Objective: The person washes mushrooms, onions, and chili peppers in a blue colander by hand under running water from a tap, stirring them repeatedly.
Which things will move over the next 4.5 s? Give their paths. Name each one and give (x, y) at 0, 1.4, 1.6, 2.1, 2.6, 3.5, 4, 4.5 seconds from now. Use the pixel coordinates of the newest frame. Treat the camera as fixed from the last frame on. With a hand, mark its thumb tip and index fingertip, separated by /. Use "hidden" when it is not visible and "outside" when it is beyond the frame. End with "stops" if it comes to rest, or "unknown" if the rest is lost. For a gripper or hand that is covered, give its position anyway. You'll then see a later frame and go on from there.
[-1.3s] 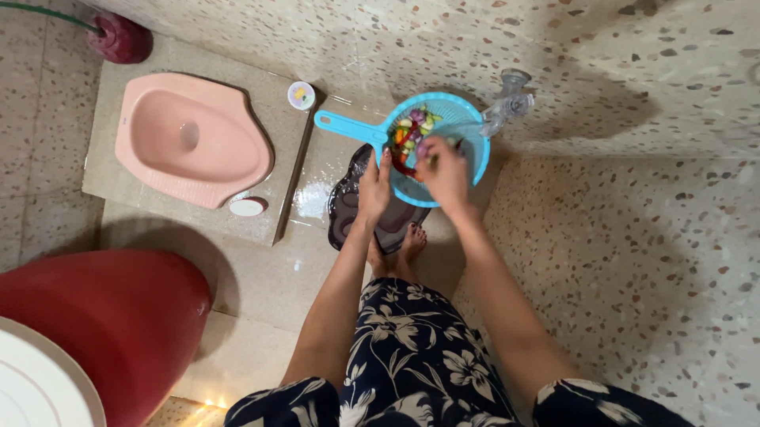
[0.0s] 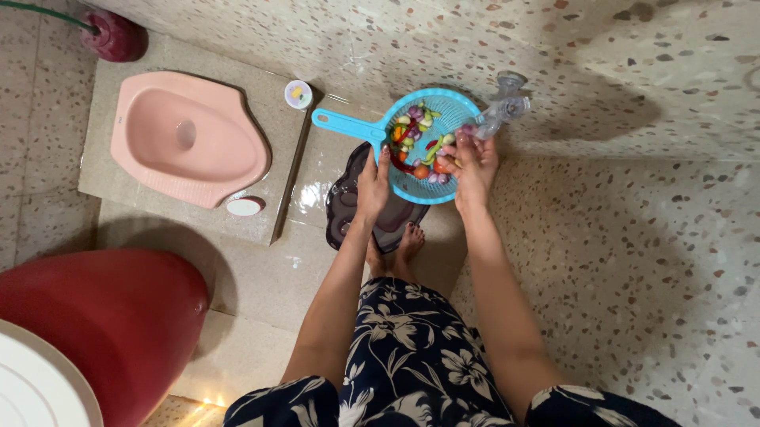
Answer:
right hand: (464, 136)/(468, 128) (416, 170)/(426, 164) (417, 173)/(425, 164) (416, 172)/(429, 162) (419, 167)/(430, 157) (465, 132)/(463, 121) (450, 151)/(459, 150) (405, 165)/(416, 157)

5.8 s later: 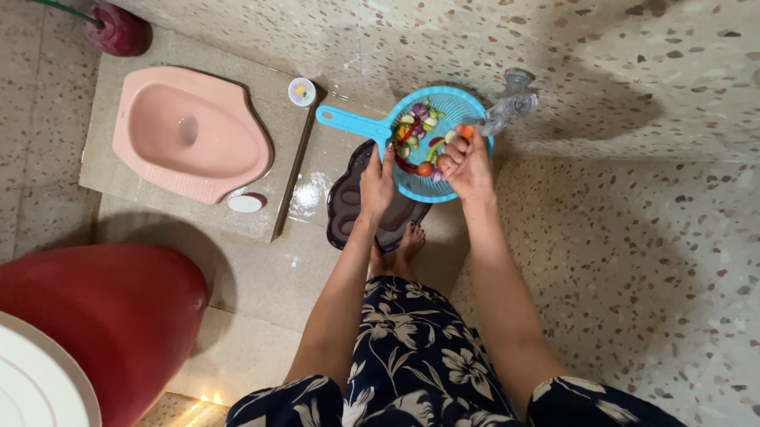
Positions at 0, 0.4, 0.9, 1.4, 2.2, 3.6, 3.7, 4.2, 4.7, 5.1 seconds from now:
small orange-red tomato: (467, 132) (468, 127) (461, 151) hidden hidden hidden hidden hidden hidden hidden
long red chili pepper: hidden hidden hidden hidden hidden (473, 142) (474, 131) (470, 112) (458, 147) hidden
right hand: (476, 126)/(460, 129) (476, 130)/(464, 124) (455, 157)/(463, 147) (421, 163)/(420, 153) (421, 155)/(427, 152) (481, 149)/(473, 143) (480, 144)/(472, 142) (469, 125)/(469, 117) (453, 158)/(462, 153) (411, 168)/(413, 161)

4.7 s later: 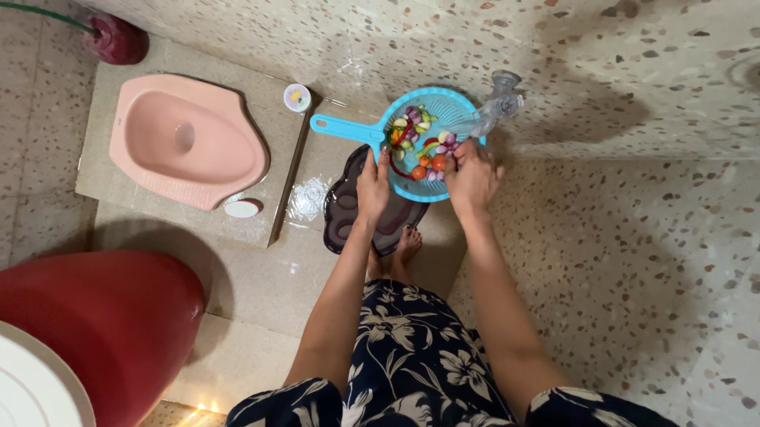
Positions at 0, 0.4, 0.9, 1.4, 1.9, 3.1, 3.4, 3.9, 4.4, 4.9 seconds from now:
long red chili pepper: (399, 172) (406, 161) (416, 147) (450, 127) (454, 135) (450, 140) (453, 142) hidden hidden hidden
peeled white garlic clove: hidden hidden hidden hidden hidden hidden hidden hidden (433, 133) (452, 132)
left hand: (384, 153)/(381, 144) (384, 151)/(381, 143) (387, 151)/(383, 142) (387, 150)/(382, 141) (385, 154)/(381, 145) (382, 151)/(379, 143) (383, 153)/(379, 143) (386, 164)/(379, 146) stops
right hand: (450, 159)/(459, 154) (408, 170)/(410, 163) (414, 156)/(419, 148) (455, 126)/(451, 121) (454, 134)/(453, 129) (454, 136)/(458, 137) (443, 146)/(449, 149) (441, 147)/(446, 140) (434, 144)/(432, 127) (460, 132)/(453, 126)

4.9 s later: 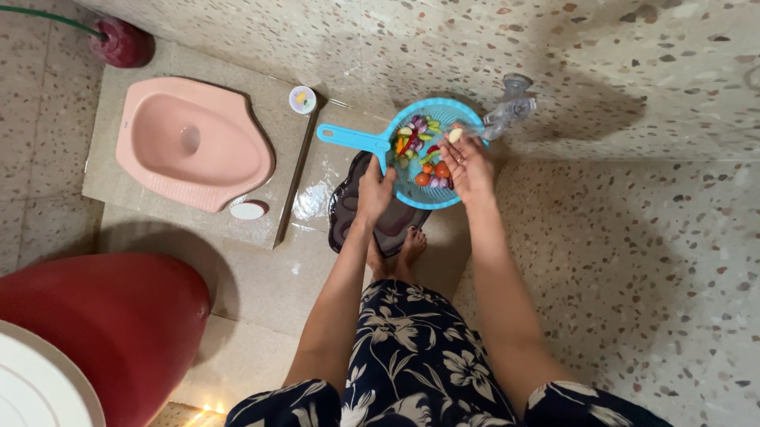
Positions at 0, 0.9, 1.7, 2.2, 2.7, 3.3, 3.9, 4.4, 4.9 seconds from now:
peeled white garlic clove: (455, 135) (473, 130) (459, 161) hidden hidden hidden hidden hidden hidden
right hand: (463, 135)/(457, 129) (467, 132)/(469, 124) (446, 163)/(468, 163) (438, 141)/(443, 125) (439, 141)/(443, 125) (462, 136)/(454, 131) (469, 133)/(456, 128) (456, 140)/(459, 137) (443, 138)/(448, 136)

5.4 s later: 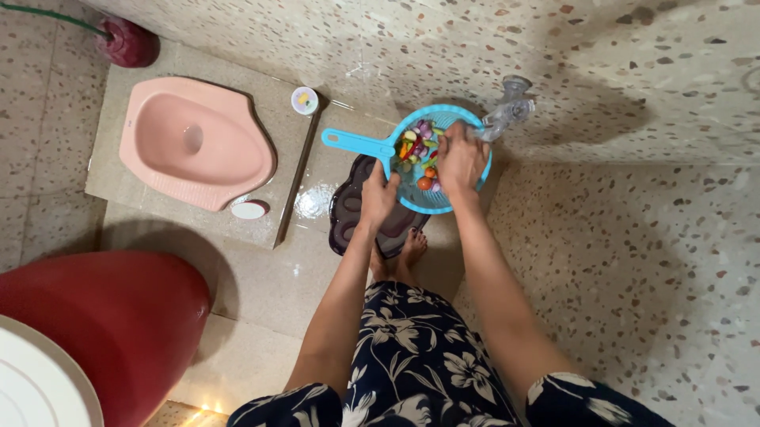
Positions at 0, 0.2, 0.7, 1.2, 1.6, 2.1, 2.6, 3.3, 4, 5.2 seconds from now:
small green chili pepper: hidden (455, 134) (457, 131) (468, 138) (468, 144) hidden hidden hidden hidden hidden
right hand: (443, 139)/(449, 136) (450, 141)/(455, 127) (463, 137)/(452, 130) (455, 140)/(460, 142) (463, 148)/(472, 139) (439, 149)/(441, 140) (436, 149)/(439, 140) (458, 134)/(452, 127) (454, 136)/(458, 131) (436, 142)/(441, 134)

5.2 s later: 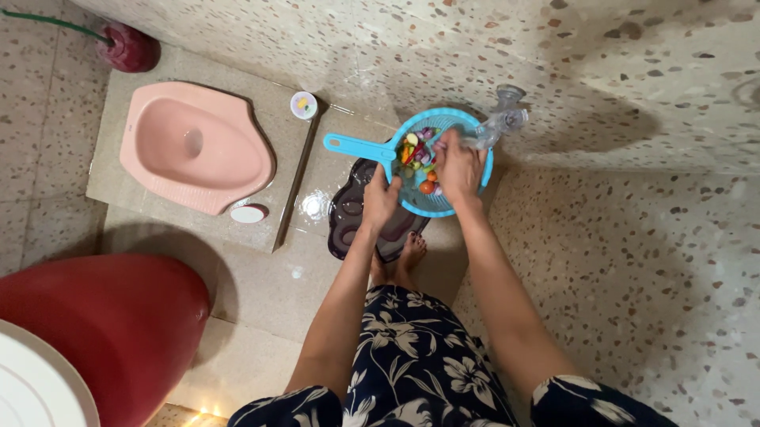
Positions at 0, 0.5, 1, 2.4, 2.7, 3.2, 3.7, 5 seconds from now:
peeled purple shallot: (439, 146) (465, 145) (458, 143) hidden hidden hidden hidden hidden
peeled purple shallot: hidden hidden hidden (446, 151) (456, 138) (458, 142) (461, 140) hidden
right hand: (437, 147)/(443, 139) (466, 141)/(460, 141) (467, 142)/(458, 130) (432, 150)/(440, 142) (460, 142)/(455, 132) (463, 140)/(452, 132) (456, 146)/(463, 133) (429, 167)/(433, 154)

